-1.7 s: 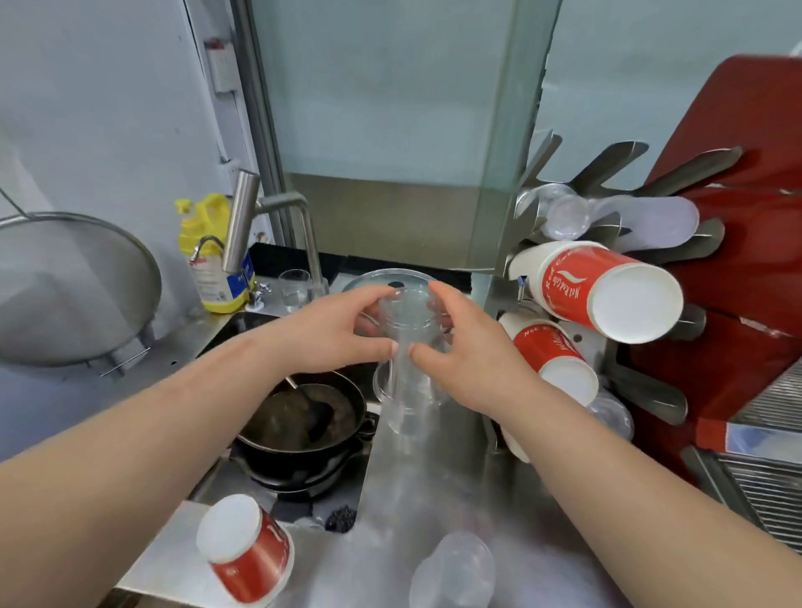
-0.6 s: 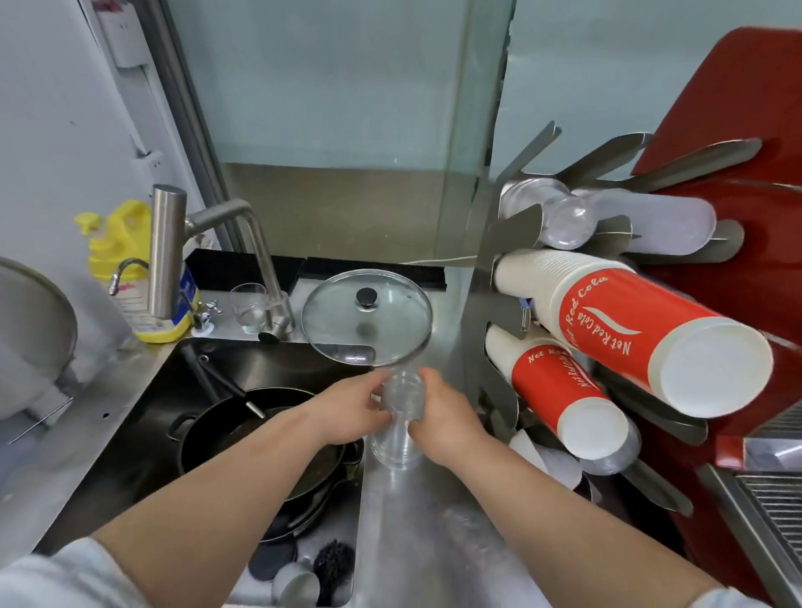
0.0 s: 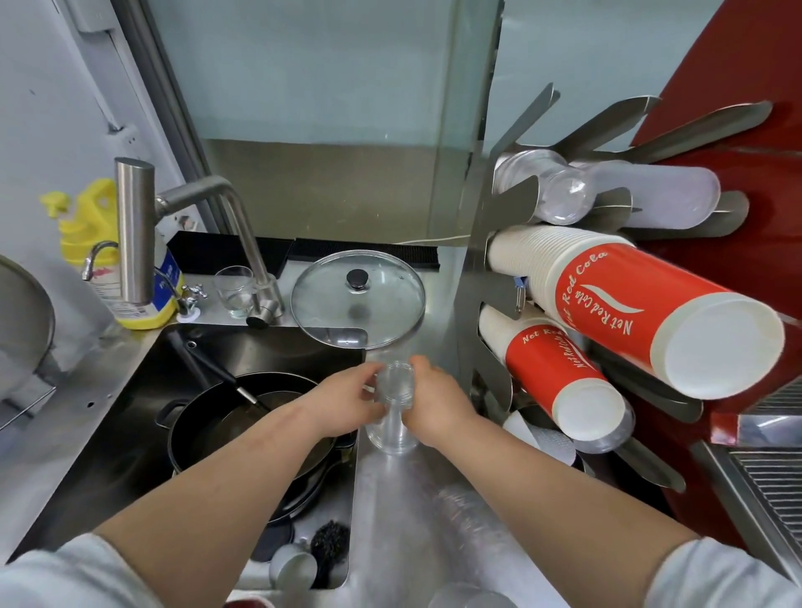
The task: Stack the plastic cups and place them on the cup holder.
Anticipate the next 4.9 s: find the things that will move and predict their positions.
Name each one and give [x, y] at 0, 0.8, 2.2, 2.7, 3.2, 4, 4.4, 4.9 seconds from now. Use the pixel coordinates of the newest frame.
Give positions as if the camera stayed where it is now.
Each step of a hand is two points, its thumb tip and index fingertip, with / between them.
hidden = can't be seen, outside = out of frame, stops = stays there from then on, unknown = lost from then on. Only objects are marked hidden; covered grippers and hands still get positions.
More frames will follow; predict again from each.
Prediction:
clear plastic cup: [393, 399] [393, 410] [494, 219] outside outside [792, 256] [783, 269] [764, 265]
left hand: [383, 410]/[396, 375] [386, 426]/[394, 381] [460, 284]/[531, 133] outside outside [753, 278]/outside [742, 293]/outside [735, 284]/outside
right hand: [409, 405]/[410, 370] [400, 419]/[401, 371] [484, 280]/[531, 112] outside outside [754, 301]/outside [756, 313]/outside [734, 306]/outside

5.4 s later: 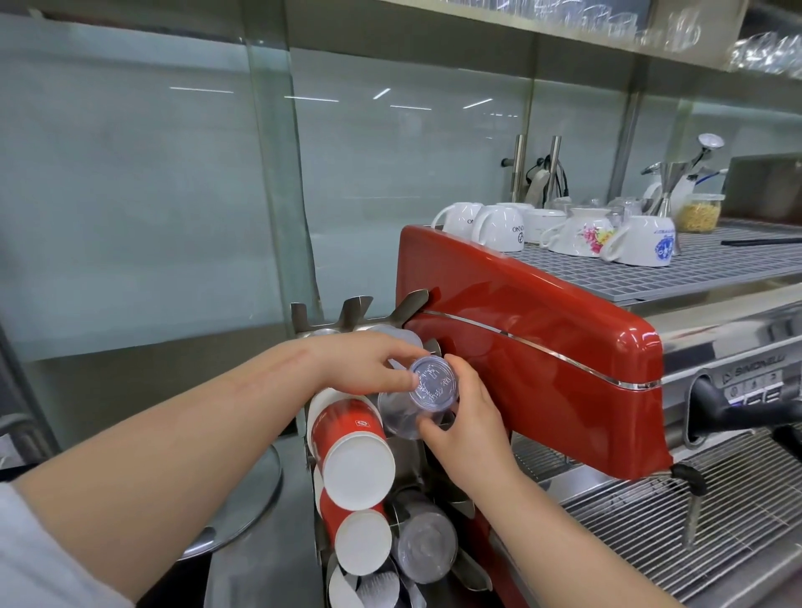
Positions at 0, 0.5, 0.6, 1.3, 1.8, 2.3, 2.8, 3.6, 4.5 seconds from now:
clear plastic cup: [426, 386] [413, 405] [412, 405] [408, 407] [405, 407] [412, 419] stops
left hand: [422, 378]/[443, 369] [401, 399]/[415, 379] [398, 396]/[412, 382] [395, 400]/[414, 403] [397, 399]/[405, 396] [353, 382]/[369, 365] [272, 526]/[305, 505] outside outside
right hand: [418, 415]/[443, 353] [408, 429]/[422, 372] [408, 430]/[418, 375] [413, 430]/[418, 389] [407, 416]/[417, 397] [405, 416]/[404, 396] [434, 532]/[391, 463] outside outside

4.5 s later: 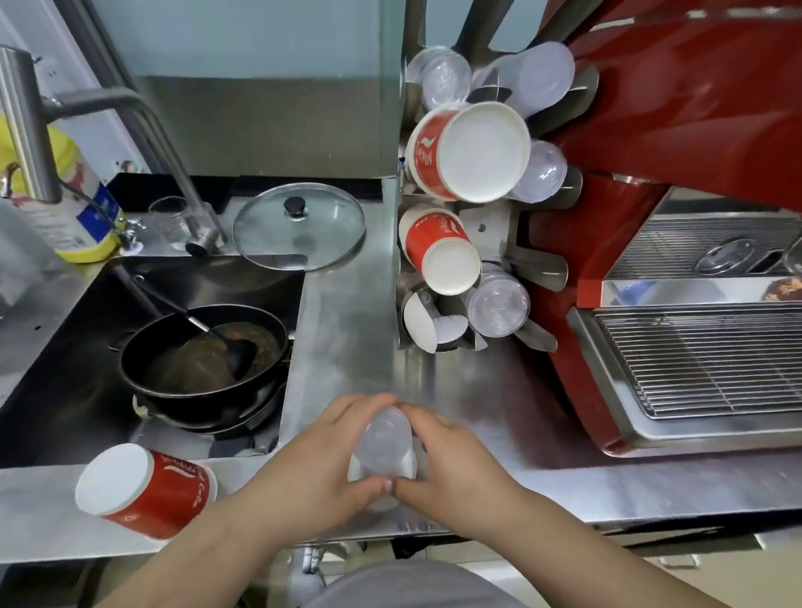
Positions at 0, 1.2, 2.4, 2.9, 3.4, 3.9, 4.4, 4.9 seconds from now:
frosted plastic cup: [383, 449] outside outside outside [601, 13] [590, 29] [578, 38] [547, 67]
left hand: [396, 481]/[410, 402] [760, 49]/outside [631, 57]/outside [626, 49]/outside [568, 39]/outside [577, 53]/outside [575, 50]/outside [532, 83]/[554, 50]
right hand: [385, 478]/[377, 407] [665, 74]/outside [590, 80]/outside [595, 69]/outside [574, 82]/outside [565, 84]/outside [555, 76]/outside [557, 93]/[574, 36]

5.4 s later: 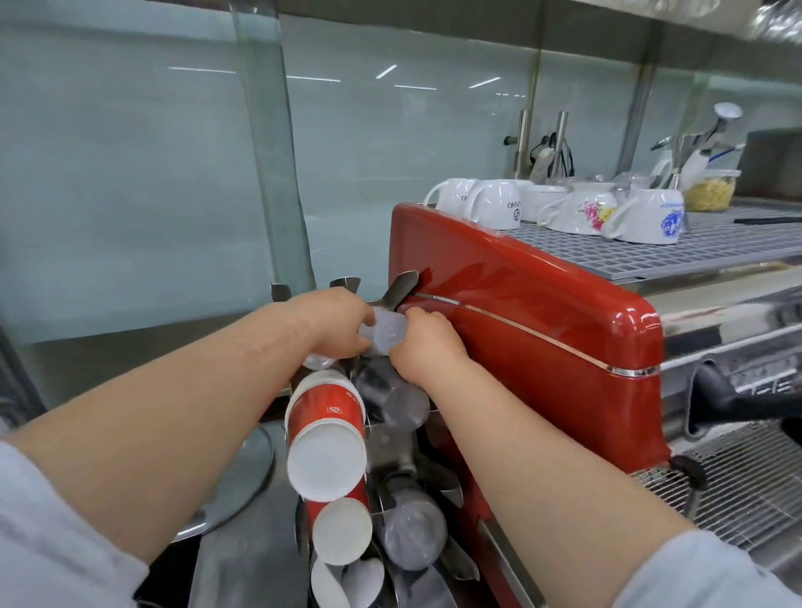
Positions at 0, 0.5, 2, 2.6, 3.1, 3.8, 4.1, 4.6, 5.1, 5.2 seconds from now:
frosted plastic cup: [430, 590] [430, 590] outside outside [449, 534] [408, 317] [402, 297] [385, 316] [390, 313] [393, 315]
left hand: [368, 341]/[375, 326] [329, 362]/[352, 338] outside outside outside/[465, 522] [425, 362]/[420, 251] [412, 323]/[418, 233] [390, 329]/[398, 261] [396, 323]/[399, 260] [399, 331]/[403, 265]
right hand: [399, 345]/[406, 321] [411, 313]/[425, 320] outside/[422, 602] outside [450, 606]/[487, 496] [399, 369]/[436, 290] [386, 342]/[406, 292] [375, 347]/[392, 302] [383, 350]/[402, 302] [383, 346]/[402, 301]

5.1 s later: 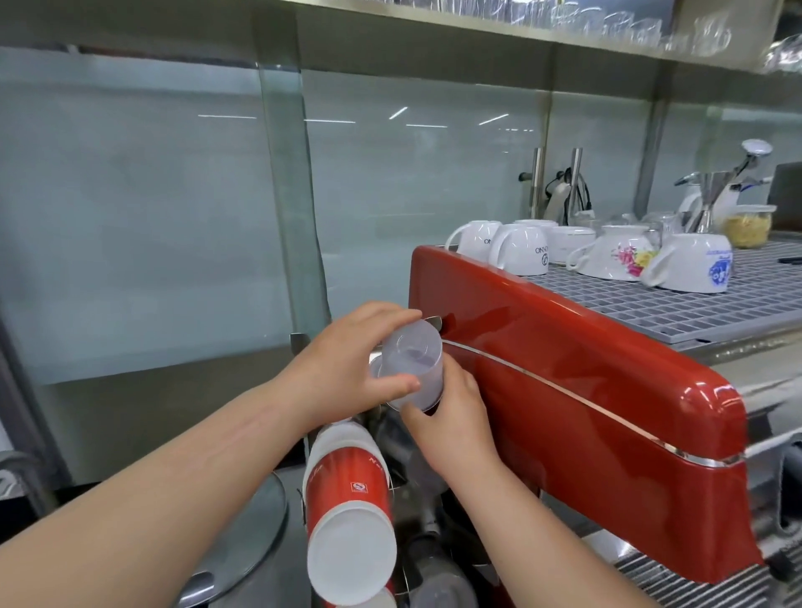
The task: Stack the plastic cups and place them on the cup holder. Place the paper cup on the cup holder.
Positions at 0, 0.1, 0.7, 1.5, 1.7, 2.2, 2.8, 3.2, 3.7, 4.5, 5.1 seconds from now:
frosted plastic cup: [411, 361] [415, 363] [407, 359] [406, 380] [405, 376] [402, 384] stops
left hand: [423, 384]/[423, 311] [425, 391]/[428, 317] [399, 380]/[412, 321] [406, 390]/[415, 366] [400, 390]/[411, 365] [331, 430]/[344, 404] outside outside unknown
right hand: [405, 404]/[425, 351] [405, 401]/[425, 350] [400, 388]/[424, 335] [415, 406]/[421, 361] [410, 396]/[417, 370] [387, 369]/[410, 371] [32, 600]/[69, 525] outside outside outside outside

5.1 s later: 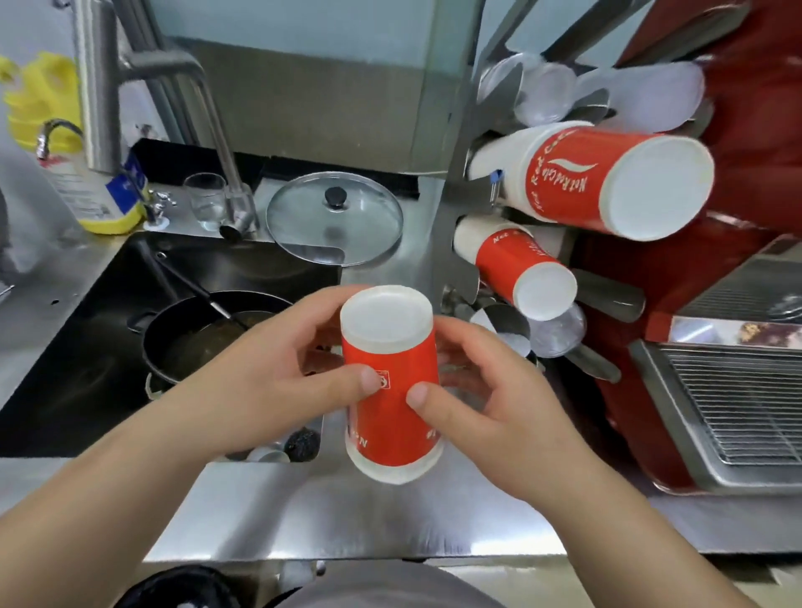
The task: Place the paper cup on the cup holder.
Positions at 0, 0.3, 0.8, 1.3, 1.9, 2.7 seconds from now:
red and white paper cup: [391, 382] [644, 344] outside hidden hidden outside
left hand: [393, 377]/[399, 298] [515, 381]/[546, 241] [605, 409]/[677, 264] [738, 391]/outside [776, 314]/outside [587, 249]/[676, 132]
right hand: [409, 393]/[406, 324] [535, 385]/[545, 284] [615, 395]/[656, 289] [736, 383]/outside [777, 312]/outside [620, 253]/[680, 150]

